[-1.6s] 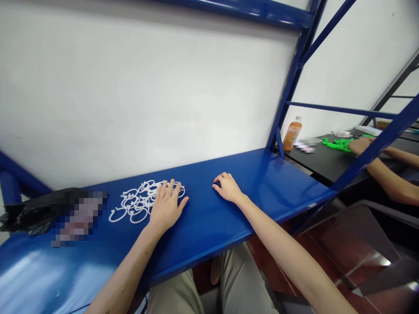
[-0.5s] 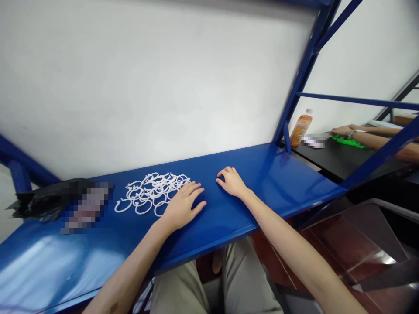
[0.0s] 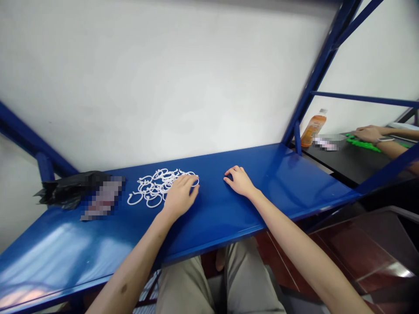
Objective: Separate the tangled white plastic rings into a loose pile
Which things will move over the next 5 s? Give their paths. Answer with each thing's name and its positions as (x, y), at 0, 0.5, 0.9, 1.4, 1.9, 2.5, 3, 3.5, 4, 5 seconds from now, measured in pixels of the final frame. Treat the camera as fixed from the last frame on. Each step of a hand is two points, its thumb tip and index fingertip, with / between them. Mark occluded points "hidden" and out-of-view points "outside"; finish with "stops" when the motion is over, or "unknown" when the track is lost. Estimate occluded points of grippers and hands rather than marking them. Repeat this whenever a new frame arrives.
tangled bunch of white plastic rings: (164, 186) (171, 183) (174, 184) (174, 184) (169, 184) (169, 186) (164, 187) (166, 187) (163, 187) (166, 186)
left hand: (197, 185)/(199, 178) (175, 179)/(170, 177) (169, 175)/(161, 174) (171, 176)/(163, 180) (186, 183)/(186, 181) (185, 180)/(186, 181) (193, 182)/(193, 184) (202, 190)/(205, 192) (196, 186)/(200, 188) (202, 187)/(201, 187)
right hand: (225, 178)/(225, 175) (225, 177)/(225, 175) (225, 178)/(225, 175) (225, 178)/(225, 176) (225, 178)/(225, 176) (225, 178)/(225, 176) (219, 176)/(218, 178) (212, 183)/(213, 185) (213, 184)/(210, 184) (214, 183)/(213, 186)

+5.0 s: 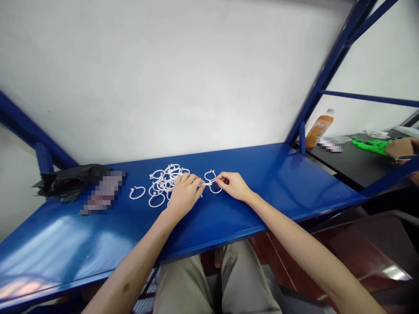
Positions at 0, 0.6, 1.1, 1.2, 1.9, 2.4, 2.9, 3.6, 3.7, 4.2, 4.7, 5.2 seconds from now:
white plastic ring: (215, 187) (213, 183) (206, 187) (206, 186) (237, 171) (237, 172) (239, 171) stops
white plastic ring: (137, 192) (137, 192) (137, 192) (137, 192) hidden hidden (167, 167) (205, 182) (207, 184) (206, 184) (207, 184) (241, 165)
left hand: (204, 185)/(203, 184) (206, 183)/(205, 184) (203, 181)/(203, 185) (202, 183)/(203, 187) (152, 177)/(148, 176) (148, 182)/(146, 179) (167, 172)/(163, 161) (205, 177)/(199, 179) (207, 178)/(200, 181) (206, 179)/(205, 180) (205, 182)/(207, 181) (215, 182)/(213, 181)
right hand: (216, 181)/(215, 184) (216, 177)/(213, 176) (209, 184)/(208, 186) (208, 185)/(208, 187) (239, 167)/(237, 164) (235, 168)/(235, 168) (237, 168)/(237, 168) (204, 190)/(211, 190) (208, 185)/(212, 187) (211, 182)/(211, 182) (210, 187)/(207, 188) (244, 162)/(241, 163)

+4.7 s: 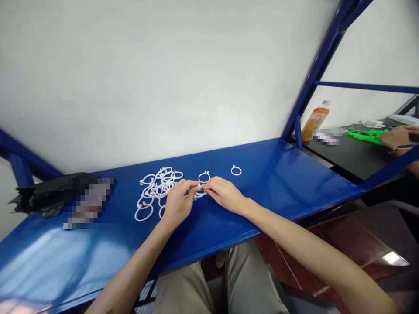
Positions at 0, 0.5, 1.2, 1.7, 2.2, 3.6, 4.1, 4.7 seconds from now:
white plastic ring: (200, 189) (237, 165) stops
white plastic ring: (204, 177) (205, 179) (206, 179) (208, 182) (211, 186) (229, 167) stops
left hand: (198, 186)/(201, 185) (210, 185)/(208, 184) (210, 184)/(208, 183) (204, 179)/(206, 176) (206, 184)/(206, 182) (207, 184)/(207, 179) (206, 182)/(206, 178) (201, 180)/(201, 173)
right hand: (205, 191)/(201, 192) (240, 162)/(237, 163) (211, 179)/(209, 183) (211, 179)/(208, 180) (213, 180)/(209, 180) (212, 175)/(214, 178) (213, 175)/(214, 177) (209, 181)/(207, 182)

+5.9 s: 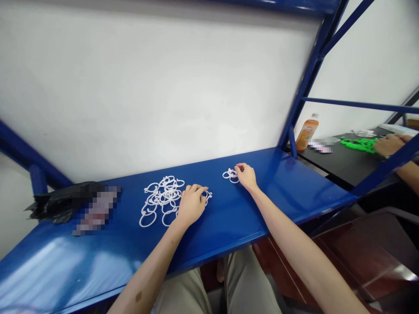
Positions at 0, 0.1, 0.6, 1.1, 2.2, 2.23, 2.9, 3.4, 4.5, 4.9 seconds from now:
white plastic ring: hidden hidden (211, 197) (211, 191) (214, 192) (214, 192) (219, 187) (209, 192) (238, 174) (239, 173)
left hand: (201, 195)/(209, 189) (202, 194)/(208, 191) (203, 186)/(201, 191) (210, 189)/(209, 187) (204, 192)/(204, 183) (204, 192)/(204, 183) (208, 193)/(206, 183) (205, 187)/(210, 188) (210, 198)/(209, 198) (206, 188)/(207, 190)
right hand: (237, 167)/(236, 166) (237, 167)/(236, 167) (212, 185)/(212, 183) (212, 183)/(211, 183) (217, 182)/(212, 182) (217, 182)/(213, 181) (219, 182)/(216, 181) (210, 188)/(209, 190) (243, 171)/(241, 169) (242, 169)/(243, 167)

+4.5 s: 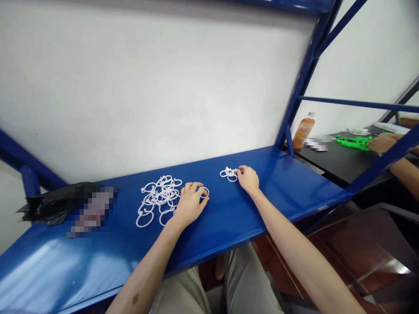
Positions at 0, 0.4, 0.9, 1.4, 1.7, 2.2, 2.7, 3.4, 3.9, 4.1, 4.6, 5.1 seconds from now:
white plastic ring: (204, 192) (202, 186) (204, 191) (205, 189) (205, 192) (229, 174) (228, 174) hidden hidden hidden hidden hidden
white plastic ring: hidden hidden hidden hidden hidden (198, 189) (201, 190) (210, 189) (208, 191) stops
left hand: (207, 197)/(206, 197) (203, 187)/(204, 189) (204, 184)/(204, 184) (201, 185)/(202, 187) (200, 188)/(203, 191) (200, 193)/(201, 193) (201, 193)/(203, 195) (203, 191)/(208, 193) (204, 187)/(204, 192) (202, 189)/(202, 195) stops
right hand: (240, 170)/(239, 168) (239, 168)/(240, 166) (205, 191)/(202, 183) (207, 186)/(205, 185) (206, 189)/(204, 191) (231, 170)/(228, 167) (229, 171)/(226, 170) (211, 186)/(209, 183) (208, 186)/(209, 186) (208, 189)/(207, 190) (208, 190)/(207, 194) (209, 190)/(205, 192)

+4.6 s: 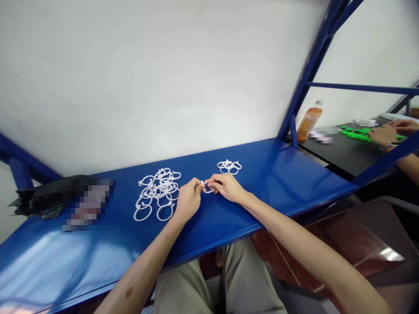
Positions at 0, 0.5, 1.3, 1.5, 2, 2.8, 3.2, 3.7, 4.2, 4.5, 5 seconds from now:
white plastic ring: (207, 187) (208, 185) (236, 166) (235, 166) hidden hidden hidden hidden hidden hidden hidden
white plastic ring: hidden hidden (179, 173) (185, 179) (206, 179) (209, 184) (208, 185) (228, 165) (224, 167) hidden hidden
white plastic ring: hidden hidden hidden hidden hidden hidden hidden hidden (183, 179) (188, 198) (197, 195)
left hand: (202, 183)/(203, 189) (202, 184)/(204, 187) (184, 183)/(185, 178) (186, 183)/(191, 181) (204, 185)/(205, 189) (204, 181)/(207, 185) (204, 184)/(208, 187) (187, 184)/(184, 181) (190, 186)/(199, 184) (185, 179)/(194, 176) (178, 184)/(185, 178)
right hand: (209, 183)/(208, 187) (209, 183)/(205, 185) (240, 163)/(238, 161) (237, 164)/(236, 162) (216, 172)/(215, 171) (210, 181)/(209, 183) (210, 183)/(208, 185) (228, 164)/(224, 164) (225, 168)/(222, 168) (219, 173)/(216, 173) (201, 200)/(201, 197)

